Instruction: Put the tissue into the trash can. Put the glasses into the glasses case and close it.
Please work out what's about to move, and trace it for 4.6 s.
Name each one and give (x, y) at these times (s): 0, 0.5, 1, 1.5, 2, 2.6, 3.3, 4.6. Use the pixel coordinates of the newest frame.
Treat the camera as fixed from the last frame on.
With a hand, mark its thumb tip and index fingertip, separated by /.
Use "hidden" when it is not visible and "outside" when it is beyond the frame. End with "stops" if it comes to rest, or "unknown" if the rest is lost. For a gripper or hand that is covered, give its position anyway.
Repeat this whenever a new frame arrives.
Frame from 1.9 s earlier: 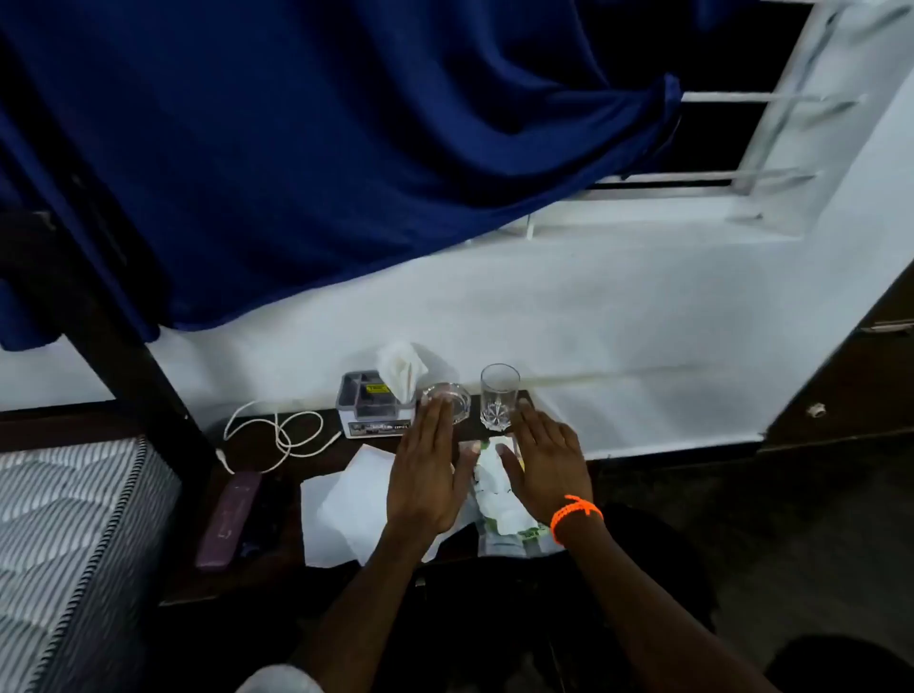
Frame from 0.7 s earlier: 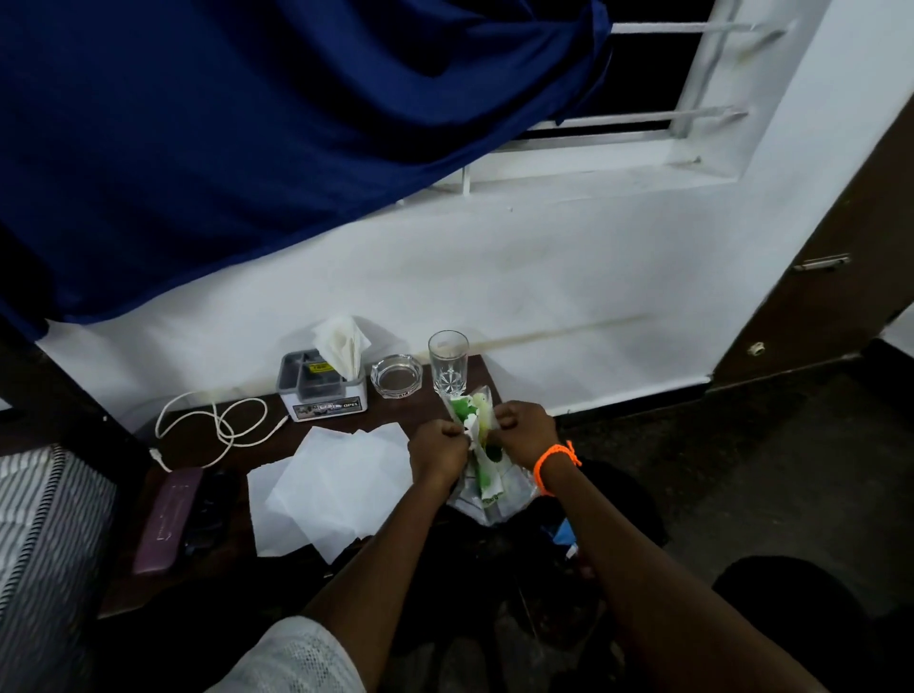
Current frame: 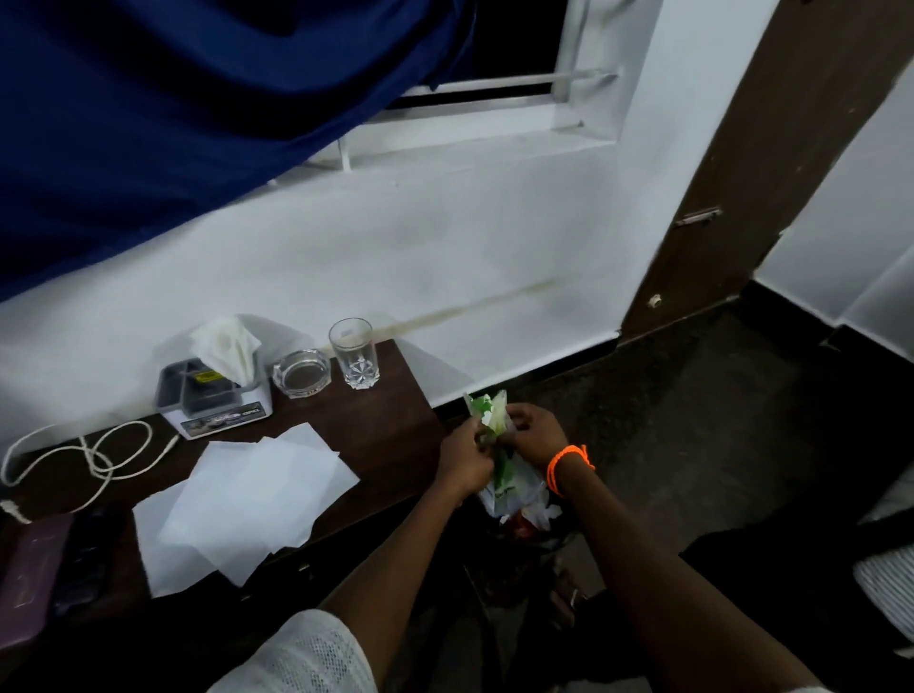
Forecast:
white tissue with green plastic wrapper: (498, 454) (523, 475) (529, 479) (508, 492) (508, 492) (508, 492) hidden hidden
purple glasses case: (31, 579) (31, 579) (31, 579) (31, 579) (31, 579) (30, 575) (28, 570) outside
left hand: (494, 457)/(497, 422) (504, 478)/(507, 462) (503, 463)/(503, 437) (452, 402)/(448, 362) (280, 429)/(259, 377) (6, 574)/outside (26, 616)/outside outside
right hand: (491, 448)/(503, 422) (527, 469)/(533, 459) (533, 450)/(546, 440) (481, 395)/(490, 362) (300, 421)/(312, 384) (64, 534)/(51, 480) (55, 563)/(6, 543) outside

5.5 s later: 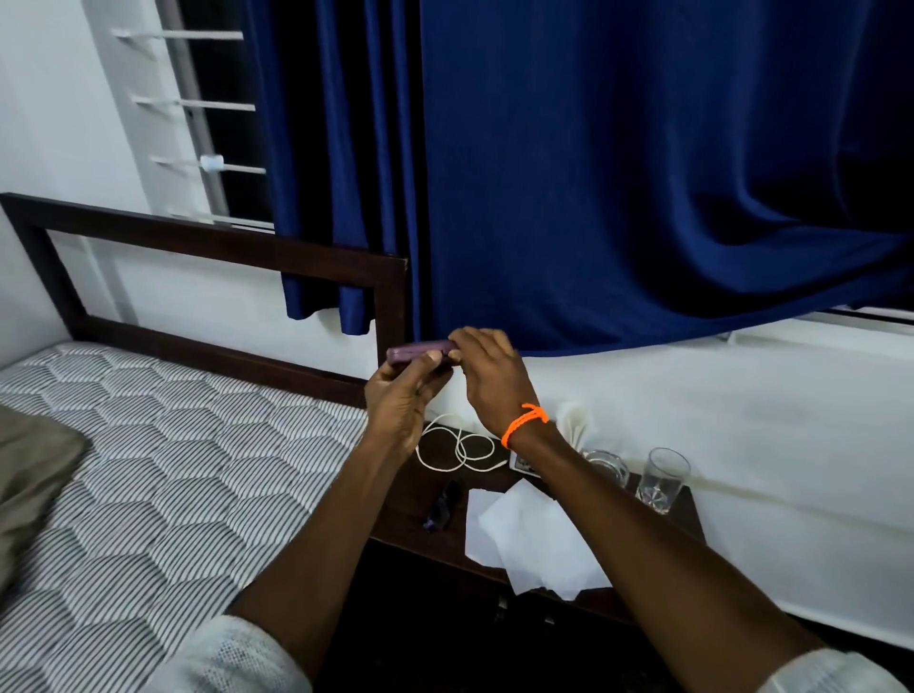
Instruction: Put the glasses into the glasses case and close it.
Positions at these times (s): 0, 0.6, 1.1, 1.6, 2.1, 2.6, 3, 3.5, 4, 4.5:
purple glasses case: (428, 351) (433, 326) (443, 319) (454, 327) (454, 335) (434, 354) (415, 386) (407, 406) (409, 411) (416, 394)
dark glasses: (443, 507) (443, 507) (443, 507) (443, 507) (443, 507) (443, 507) (443, 507) (437, 508) (430, 507) (484, 442)
left hand: (437, 358)/(430, 352) (444, 333)/(434, 327) (451, 332)/(438, 321) (448, 344)/(440, 321) (429, 354)/(416, 327) (425, 400)/(400, 355) (405, 431)/(382, 387) (400, 449)/(379, 410) (403, 449)/(381, 409) (410, 434)/(386, 391)
right hand: (463, 356)/(456, 338) (480, 339)/(467, 312) (486, 324)/(478, 302) (472, 306)/(479, 311) (475, 305)/(483, 320) (491, 323)/(476, 349) (476, 446)/(459, 447) (453, 500)/(432, 492) (449, 499)/(431, 494) (496, 437)/(490, 430)

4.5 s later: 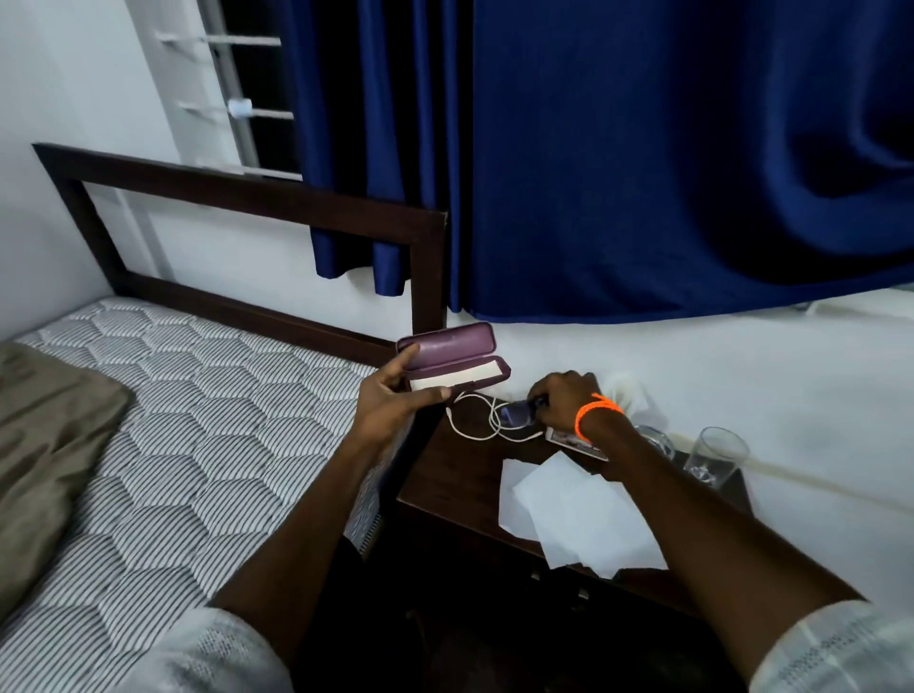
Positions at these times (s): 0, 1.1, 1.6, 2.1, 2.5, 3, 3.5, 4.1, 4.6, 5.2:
purple glasses case: (454, 360) (509, 359) (500, 352) (501, 349) (507, 353) (517, 341) (513, 346) (512, 359) (505, 364) (496, 370)
dark glasses: (523, 413) (504, 352) (496, 364) (498, 363) (502, 365) (516, 354) (514, 359) hidden hidden hidden
left hand: (446, 403)/(421, 356) (513, 394)/(476, 337) (504, 391)/(469, 334) (505, 388)/(473, 332) (511, 390)/(477, 336) (506, 381)/(472, 328) (495, 375)/(485, 344) (471, 356)/(432, 365) (478, 371)/(469, 361) (471, 377)/(465, 366)
right hand: (536, 408)/(530, 401) (518, 353)/(507, 338) (514, 365)/(504, 349) (519, 374)/(520, 352) (521, 368)/(520, 356) (556, 308)/(552, 327) (562, 309)/(545, 329) (534, 345)/(540, 341) (535, 341)/(541, 346) (528, 346)/(534, 351)

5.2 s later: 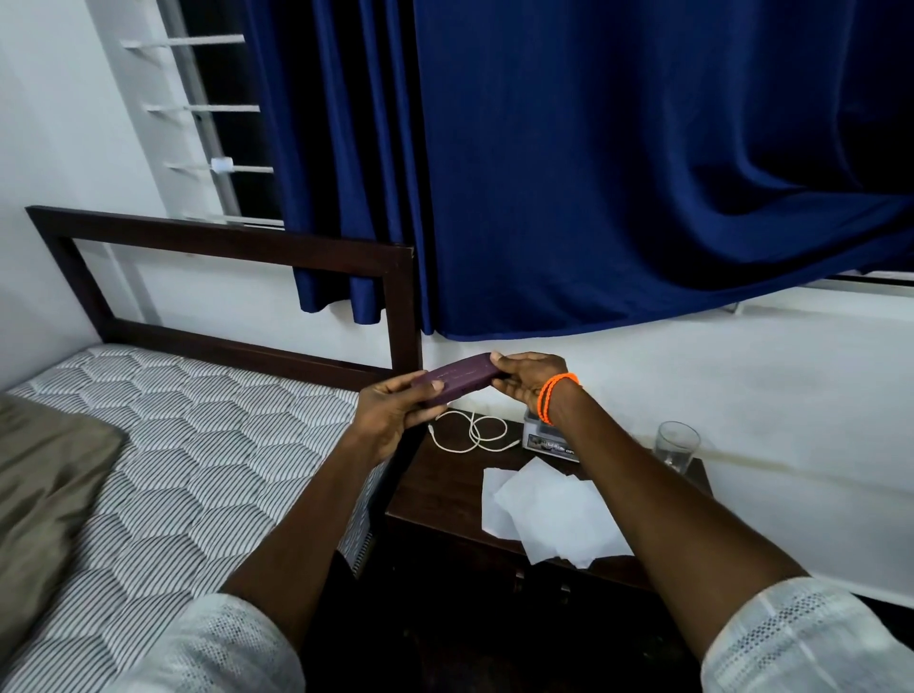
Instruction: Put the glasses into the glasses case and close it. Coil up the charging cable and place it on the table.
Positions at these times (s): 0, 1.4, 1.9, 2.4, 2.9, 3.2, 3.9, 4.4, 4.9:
purple glasses case: (458, 379) (423, 454) (426, 466) (429, 462) (430, 459) (430, 462) (437, 458) stops
white charging cable: (473, 430) (473, 430) (473, 430) (473, 430) (470, 427) (468, 428) (485, 381) (522, 270) (591, 220)
left hand: (440, 388)/(436, 380) (421, 493)/(409, 475) (425, 505)/(409, 489) (436, 492)/(410, 476) (442, 447)/(422, 448) (439, 446)/(424, 441) (460, 377)/(454, 371) (515, 234)/(508, 235) (579, 152)/(577, 159)
right hand: (490, 358)/(497, 363) (441, 451)/(450, 439) (438, 465)/(449, 458) (452, 460)/(459, 455) (488, 435)/(483, 434) (487, 437)/(483, 437) (507, 339)/(497, 336) (547, 215)/(545, 219) (631, 165)/(630, 167)

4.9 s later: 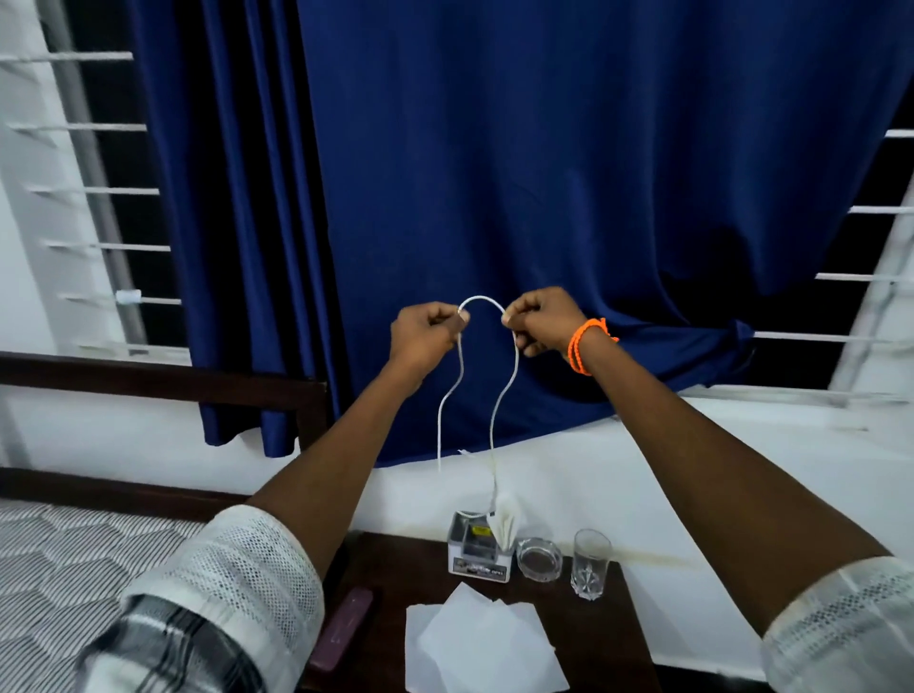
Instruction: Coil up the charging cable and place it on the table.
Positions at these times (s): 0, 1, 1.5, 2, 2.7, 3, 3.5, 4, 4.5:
white charging cable: (483, 364) (501, 335) (506, 338) (496, 333) (510, 341) (506, 353) (504, 360) (500, 364) (515, 364)
left hand: (464, 316)/(464, 320) (490, 271)/(481, 267) (500, 290)/(494, 289) (488, 254)/(488, 254) (485, 295)/(488, 300) (484, 263)/(493, 267) (490, 262)/(490, 262) (482, 272)/(485, 278) (480, 280)/(477, 286)
right hand: (508, 323)/(508, 326) (533, 286)/(532, 285) (530, 246)/(525, 260) (516, 251)/(523, 232) (541, 251)/(541, 253) (526, 268)/(526, 229) (505, 268)/(502, 270) (509, 280)/(513, 276) (523, 268)/(521, 270)

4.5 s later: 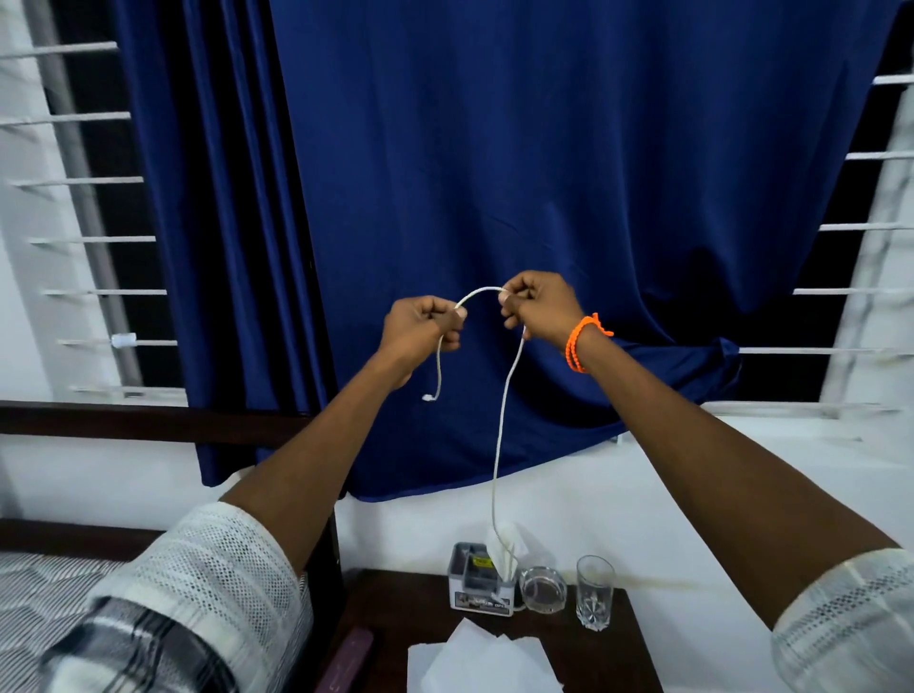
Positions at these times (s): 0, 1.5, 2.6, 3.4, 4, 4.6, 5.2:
white charging cable: (501, 393) (487, 390) (498, 401) (517, 383) (488, 386) (443, 377) (478, 362)
left hand: (463, 312)/(461, 318) (471, 279)/(492, 299) (482, 326)/(513, 281) (425, 370)/(449, 312) (450, 390)/(483, 368) (450, 318)/(475, 280) (433, 326)/(422, 293)
right hand: (504, 299)/(503, 301) (485, 286)/(479, 287) (480, 316)/(477, 315) (472, 357)/(468, 357) (455, 323)/(447, 321) (428, 333)/(418, 346) (453, 347)/(450, 349)

